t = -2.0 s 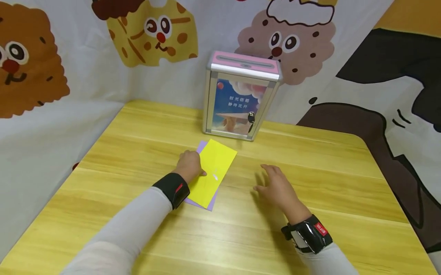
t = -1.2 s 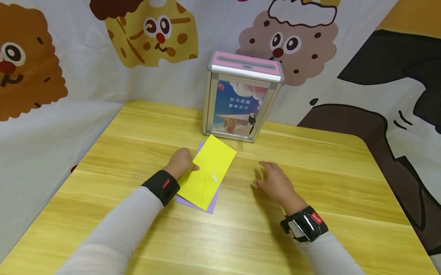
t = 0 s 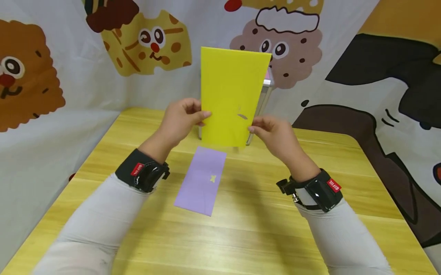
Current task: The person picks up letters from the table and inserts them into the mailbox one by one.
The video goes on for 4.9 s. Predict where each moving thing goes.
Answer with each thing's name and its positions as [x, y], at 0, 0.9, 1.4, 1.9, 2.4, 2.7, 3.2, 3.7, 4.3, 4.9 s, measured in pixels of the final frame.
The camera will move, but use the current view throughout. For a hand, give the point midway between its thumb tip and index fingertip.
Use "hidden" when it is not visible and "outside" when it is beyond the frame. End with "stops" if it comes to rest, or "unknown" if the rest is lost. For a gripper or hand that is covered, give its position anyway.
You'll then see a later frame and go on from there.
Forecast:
yellow envelope: [230, 101] [251, 29] [250, 27] [243, 44] [239, 55] [239, 60] stops
left hand: [209, 113] [229, 40] [230, 35] [223, 50] [219, 62] [220, 64] [221, 64] [223, 52] [223, 44] [223, 50]
right hand: [251, 127] [271, 58] [269, 51] [261, 65] [257, 70] [259, 59] [263, 47] [259, 60] [257, 67] [258, 62]

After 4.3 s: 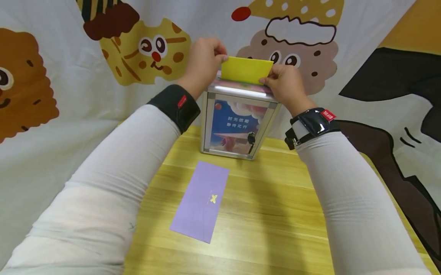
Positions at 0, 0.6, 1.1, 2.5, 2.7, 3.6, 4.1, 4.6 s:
left hand: [229, 54] [229, 60] [231, 64] [222, 74] [214, 76] [199, 195] [194, 196] [187, 187]
right hand: [265, 79] [267, 74] [271, 70] [270, 79] [277, 85] [269, 188] [267, 190] [262, 188]

